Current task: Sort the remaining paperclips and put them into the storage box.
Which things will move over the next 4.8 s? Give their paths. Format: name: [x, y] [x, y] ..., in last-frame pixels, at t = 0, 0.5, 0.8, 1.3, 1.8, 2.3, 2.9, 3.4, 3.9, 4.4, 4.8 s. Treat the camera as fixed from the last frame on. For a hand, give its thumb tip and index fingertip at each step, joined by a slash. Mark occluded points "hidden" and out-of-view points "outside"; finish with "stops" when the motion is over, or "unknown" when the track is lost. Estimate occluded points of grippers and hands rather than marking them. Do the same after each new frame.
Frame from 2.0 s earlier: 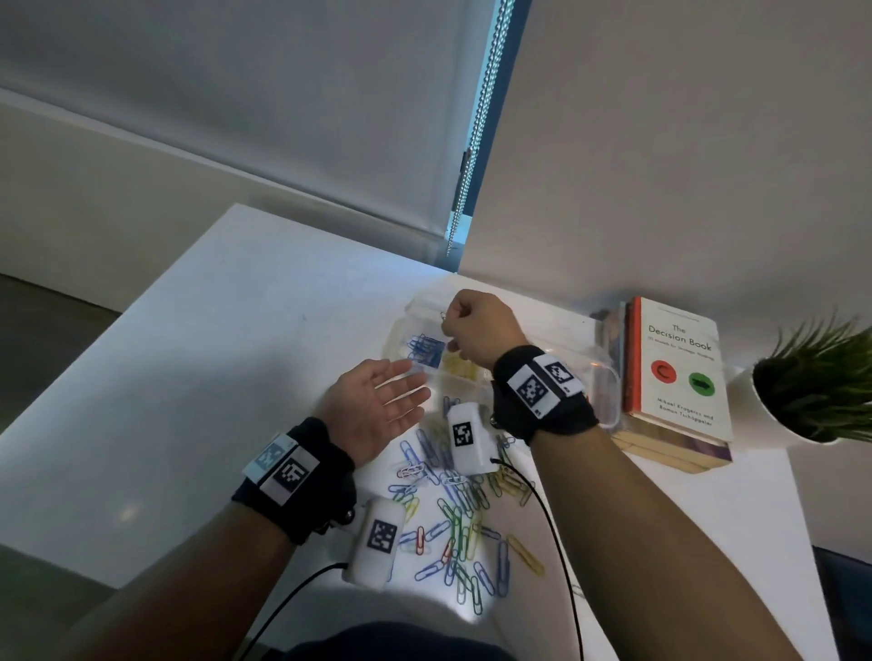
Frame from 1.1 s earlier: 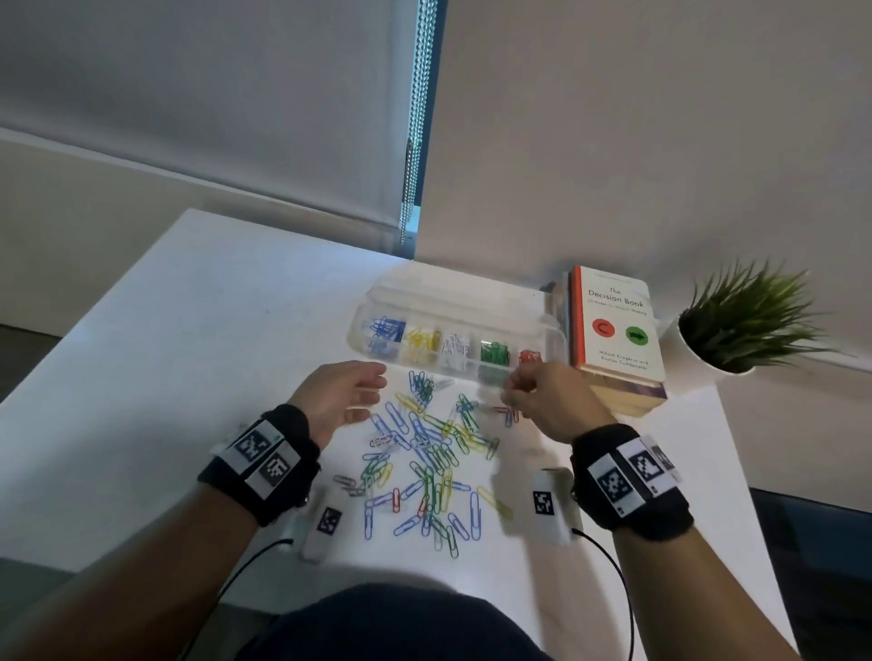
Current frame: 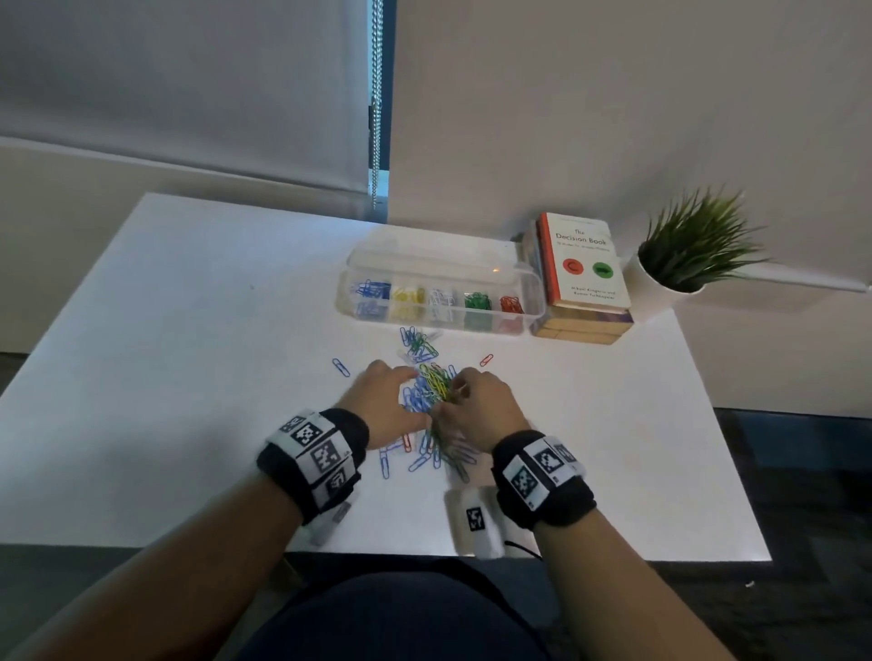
pile of colored paperclips: [428, 402] [421, 399] [409, 407] [417, 406] stops
small bunch of mixed paperclips: hidden hidden hidden [417, 386] [423, 316] [390, 328] [391, 324] [386, 327] [367, 333] [376, 331] [357, 334]
left hand: [432, 415]/[416, 367] [403, 406]/[395, 352] [377, 377]/[373, 351] [378, 356]/[384, 343] [388, 306]/[426, 327] [396, 301]/[415, 298] [393, 295]/[426, 286] [390, 298]/[415, 288] [368, 306]/[398, 298] [379, 305]/[412, 298] [362, 306]/[394, 297]
right hand: [432, 405]/[451, 388] [436, 416]/[430, 358] [403, 439]/[393, 375] [418, 392]/[406, 389] [412, 328]/[403, 325] [405, 313]/[381, 308] [409, 338]/[410, 327] [423, 280]/[427, 284] [387, 266]/[392, 275] [402, 316]/[388, 322] [393, 289]/[393, 282]

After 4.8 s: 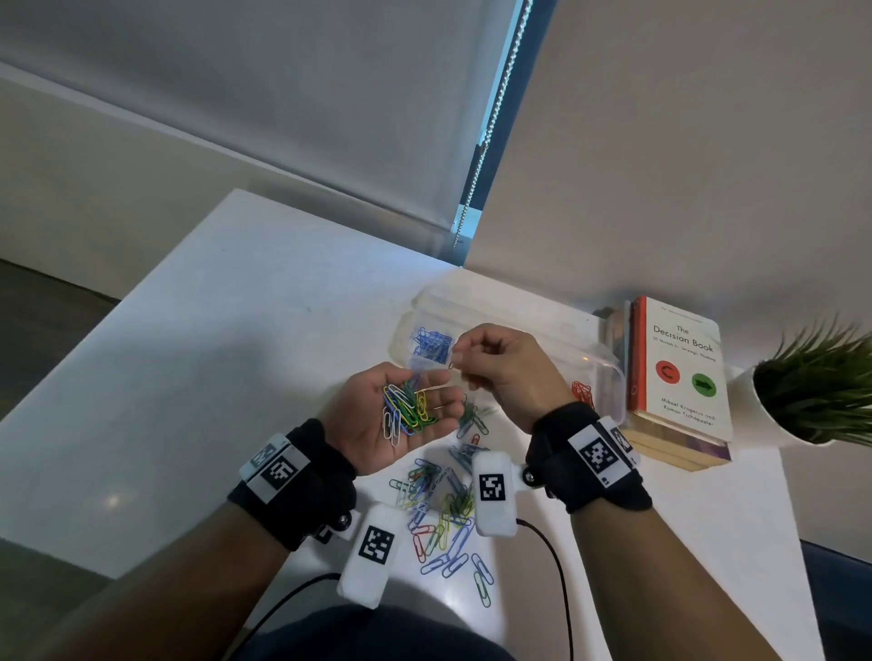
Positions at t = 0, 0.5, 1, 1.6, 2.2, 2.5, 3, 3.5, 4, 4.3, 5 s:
small bunch of mixed paperclips: [403, 409] [394, 398] [400, 394] [440, 379] [442, 393] [435, 395] [442, 406] [426, 399] [432, 396] [437, 392] [440, 399]
yellow paperclip: hidden hidden hidden hidden [471, 364] [496, 353] [495, 358] [468, 360] hidden hidden hidden
left hand: [416, 374]/[454, 380] [399, 364]/[438, 367] [400, 359]/[438, 357] [436, 342]/[478, 338] [442, 352]/[480, 340] [437, 349]/[471, 346] [472, 373]/[475, 372] [448, 361]/[452, 363] [440, 348]/[469, 366] [434, 349]/[478, 355] [438, 358]/[486, 363]
right hand: [454, 361]/[457, 356] [464, 339]/[461, 327] [539, 327]/[528, 327] [515, 357]/[512, 352] [482, 373]/[483, 387] [503, 364]/[509, 376] [500, 369]/[506, 378] [478, 346]/[479, 353] [528, 352]/[529, 359] [558, 369]/[553, 368] [471, 397]/[464, 411]

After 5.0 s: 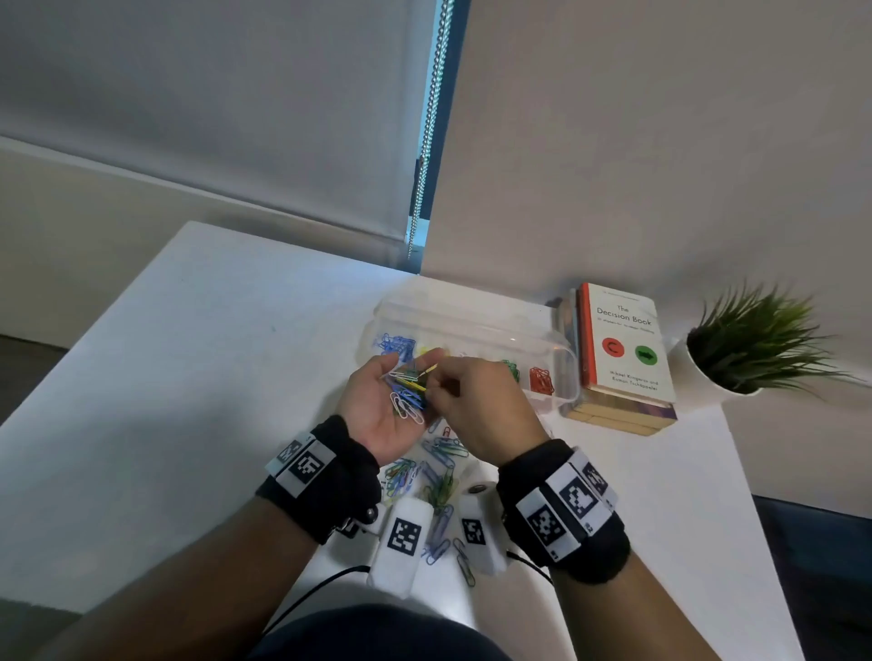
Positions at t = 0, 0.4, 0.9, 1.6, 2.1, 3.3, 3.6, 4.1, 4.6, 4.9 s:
small bunch of mixed paperclips: [406, 394] [395, 396] [392, 384] [419, 405] [422, 406] [423, 393] [422, 394] [425, 399] [427, 393] [417, 393]
green paperclip: hidden hidden hidden hidden hidden hidden hidden hidden [453, 378] [480, 360]
left hand: [400, 356]/[444, 355] [388, 360]/[428, 353] [377, 346]/[420, 339] [413, 366]/[455, 356] [421, 368]/[463, 358] [417, 354]/[459, 349] [415, 354]/[458, 349] [415, 358]/[463, 356] [420, 356]/[467, 354] [413, 353]/[458, 354]
right hand: [432, 386]/[427, 399] [499, 367]/[500, 377] [459, 342]/[457, 352] [438, 397]/[438, 392] [445, 400]/[445, 403] [488, 364]/[487, 362] [450, 404]/[444, 399] [458, 395]/[450, 403] [471, 367]/[468, 374] [499, 357]/[488, 358]

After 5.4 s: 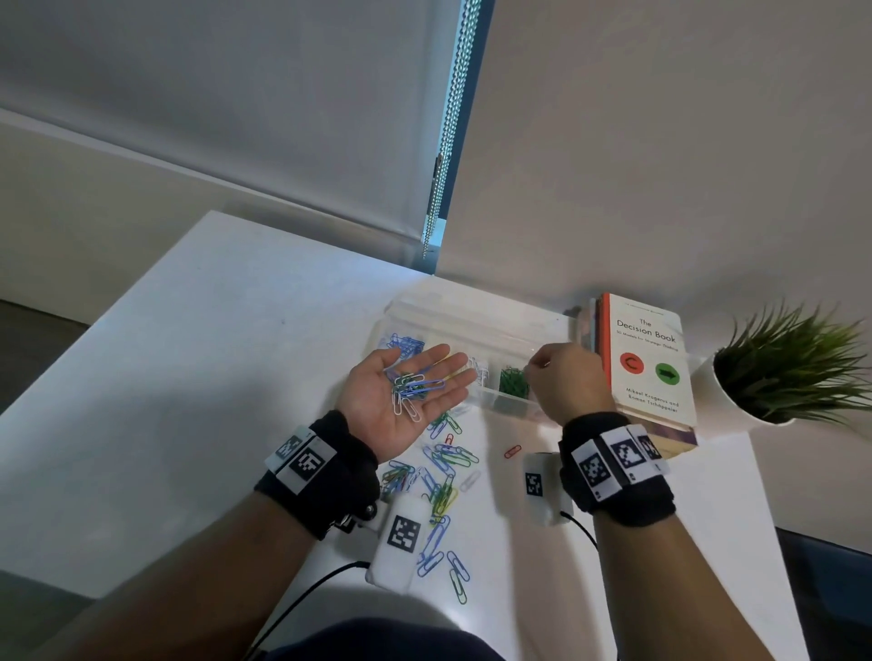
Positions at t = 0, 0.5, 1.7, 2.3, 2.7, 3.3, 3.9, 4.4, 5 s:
small bunch of mixed paperclips: [410, 391] [423, 412] [418, 408] [414, 412] [418, 409] [410, 398] [416, 417] [415, 420] [365, 408]
left hand: [407, 349]/[453, 353] [409, 349]/[467, 367] [405, 346]/[463, 363] [405, 350]/[467, 362] [404, 346]/[468, 375] [387, 337]/[451, 356] [402, 351]/[476, 380] [400, 347]/[462, 366] [336, 349]/[407, 370]
right hand: [538, 363]/[527, 369] [429, 387]/[413, 382] [435, 380]/[414, 370] [426, 374]/[424, 365] [465, 347]/[474, 333] [528, 362]/[511, 358] [447, 400]/[434, 400] [413, 390]/[402, 388] [410, 333]/[413, 327]

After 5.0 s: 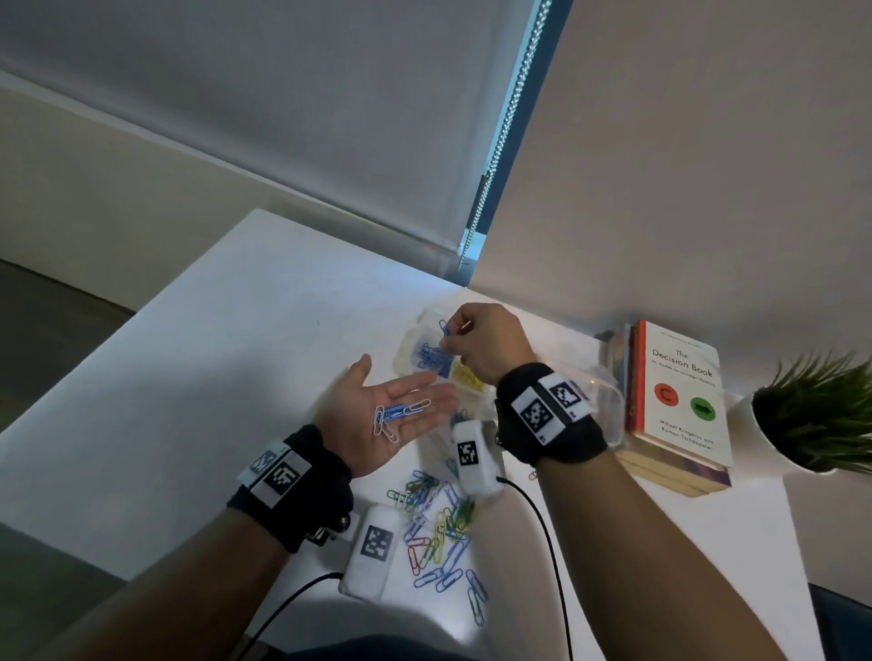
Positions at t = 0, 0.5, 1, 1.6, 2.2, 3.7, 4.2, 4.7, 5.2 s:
small bunch of mixed paperclips: [395, 416] [401, 414] [428, 426] [428, 422] [427, 418] [444, 422] [444, 428] stops
blue paperclips: hidden hidden [442, 387] [467, 379] [496, 348] [442, 364] hidden hidden hidden
left hand: [372, 355]/[439, 381] [386, 348]/[453, 368] [436, 361]/[491, 385] [449, 374]/[484, 395] [446, 385]/[472, 393] [442, 357]/[505, 400] [442, 354]/[499, 395] [444, 358]/[501, 398] [452, 358]/[503, 407]
right hand: [445, 345]/[450, 340] [413, 404]/[408, 401] [444, 391]/[448, 398] [470, 378]/[469, 381] [496, 356]/[495, 353] [485, 394]/[478, 394] [472, 409]/[460, 405] [462, 429]/[447, 411] [468, 421]/[462, 423]

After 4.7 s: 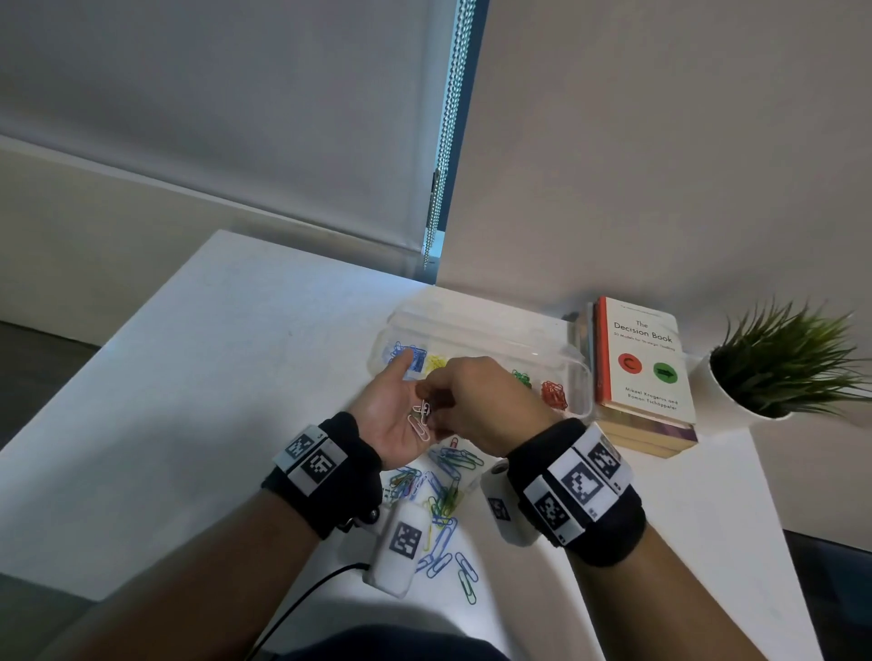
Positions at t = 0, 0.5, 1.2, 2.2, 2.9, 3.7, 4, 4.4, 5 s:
right hand: [435, 415]/[418, 400] [440, 407]/[435, 410] [437, 406]/[430, 408] [447, 405]/[445, 408] [469, 385]/[472, 390] [457, 377]/[447, 373] [437, 405]/[434, 411] [518, 369]/[519, 365] [433, 424]/[423, 413]

